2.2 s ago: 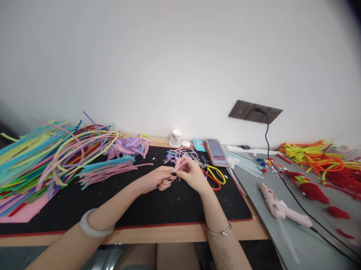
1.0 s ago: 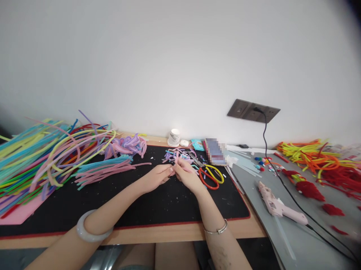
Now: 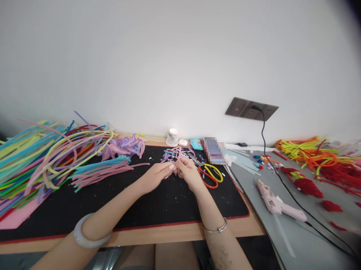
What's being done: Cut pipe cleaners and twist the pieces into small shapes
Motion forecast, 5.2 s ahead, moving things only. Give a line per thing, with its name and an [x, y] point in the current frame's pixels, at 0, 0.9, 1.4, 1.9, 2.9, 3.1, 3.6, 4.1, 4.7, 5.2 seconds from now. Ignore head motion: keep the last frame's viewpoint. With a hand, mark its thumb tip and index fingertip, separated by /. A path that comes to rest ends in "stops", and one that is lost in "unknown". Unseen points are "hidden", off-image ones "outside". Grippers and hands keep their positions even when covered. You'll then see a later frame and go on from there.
pink pipe cleaner bundle: [177, 163] [167, 162] [167, 164] [167, 163] [168, 165] [168, 162] [166, 162] [167, 165] [170, 168] [170, 168]
left hand: [174, 166]/[175, 176] [169, 161]/[167, 161] [169, 162]/[167, 162] [168, 159]/[167, 164] [170, 164]/[162, 175] [166, 158]/[162, 169] [168, 161]/[168, 169] [168, 162]/[164, 173] [171, 166]/[166, 176] [170, 167]/[166, 177]
right hand: [175, 161]/[178, 169] [171, 168]/[171, 171] [176, 165]/[172, 170] [177, 164]/[169, 165] [174, 163]/[177, 172] [181, 157]/[179, 165] [174, 163]/[170, 163] [177, 162]/[177, 164] [178, 160]/[179, 164] [178, 161]/[179, 166]

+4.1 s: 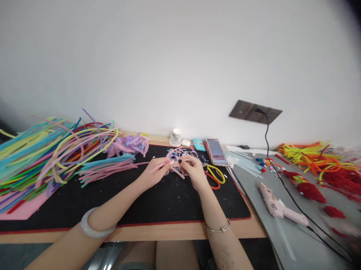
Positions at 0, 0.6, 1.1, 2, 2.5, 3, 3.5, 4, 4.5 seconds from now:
right hand: [181, 162]/[181, 164] [182, 160]/[183, 164] [182, 161]/[183, 166] [176, 167]/[177, 174] [186, 161]/[183, 159] [180, 166]/[184, 172] [175, 170]/[180, 176] [175, 170]/[173, 181] [171, 167]/[173, 174]

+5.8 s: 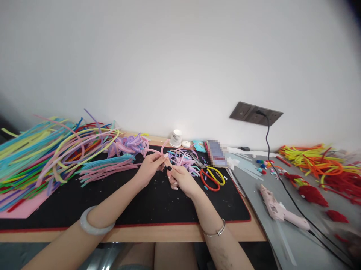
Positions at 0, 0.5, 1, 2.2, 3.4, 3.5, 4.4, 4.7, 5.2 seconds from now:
pink pipe cleaner bundle: [166, 159] [170, 164] [173, 170] [168, 165] [167, 162] [167, 161] [172, 163] stops
left hand: [169, 156]/[168, 162] [174, 164]/[173, 171] [178, 171]/[177, 171] [167, 160]/[167, 163] [170, 158]/[167, 162] [170, 156]/[168, 160] [164, 154]/[167, 153] [171, 166]/[172, 167] [172, 163]/[171, 166]
right hand: [169, 167]/[171, 177] [181, 159]/[176, 157] [180, 162]/[177, 162] [176, 165]/[177, 171] [170, 166]/[168, 176] [172, 165]/[172, 176] [177, 165]/[179, 175] [176, 168]/[177, 177] [174, 167]/[174, 177]

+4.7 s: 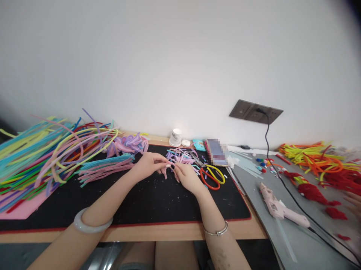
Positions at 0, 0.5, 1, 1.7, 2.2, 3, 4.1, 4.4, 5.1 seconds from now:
pink pipe cleaner bundle: [169, 165] [171, 164] [170, 163] [169, 170] [170, 173] [170, 167] [172, 172] [173, 172] [177, 165]
left hand: [170, 165]/[172, 166] [171, 162]/[171, 165] [171, 160]/[171, 162] [170, 170]/[169, 173] [175, 175]/[169, 181] [174, 165]/[169, 174] [176, 176]/[171, 181] [177, 176]/[169, 184] [175, 168]/[171, 176]
right hand: [175, 167]/[177, 176] [174, 166]/[174, 175] [173, 163]/[175, 174] [174, 168]/[175, 178] [173, 169]/[176, 178] [172, 165]/[176, 168] [173, 166]/[176, 177] [173, 167]/[177, 179] [182, 159]/[184, 173]

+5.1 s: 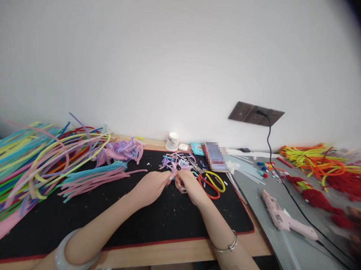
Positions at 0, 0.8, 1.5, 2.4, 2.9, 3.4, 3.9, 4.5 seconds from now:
pink pipe cleaner bundle: [173, 175] [173, 178] [173, 175] [175, 175] [173, 176] [164, 174] [163, 171] [164, 170]
red and yellow handled scissors: [208, 180] [208, 180] [208, 180] [208, 180] [208, 180] [210, 179] [212, 177] [193, 198]
left hand: [171, 178]/[167, 187] [175, 179]/[169, 192] [168, 180]/[166, 185] [169, 181]/[167, 188] [174, 176]/[170, 187] [165, 164]/[171, 175] [166, 168]/[170, 172] [166, 168]/[165, 174]

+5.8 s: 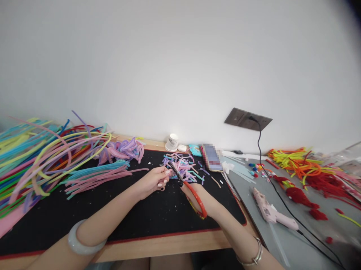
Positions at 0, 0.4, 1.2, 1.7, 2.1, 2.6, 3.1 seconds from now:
red and yellow handled scissors: [187, 188] [206, 184] stops
left hand: [173, 171]/[169, 177] [174, 176]/[177, 171] [172, 167]/[173, 173] [171, 169]/[170, 176] [171, 169]/[170, 176] [168, 168]/[165, 177] [167, 168]/[166, 174]
right hand: [181, 187]/[192, 198] [201, 179]/[209, 186] [180, 176]/[180, 186] [178, 177]/[175, 184] [176, 176]/[172, 184] [174, 178]/[170, 186] [171, 174]/[168, 182]

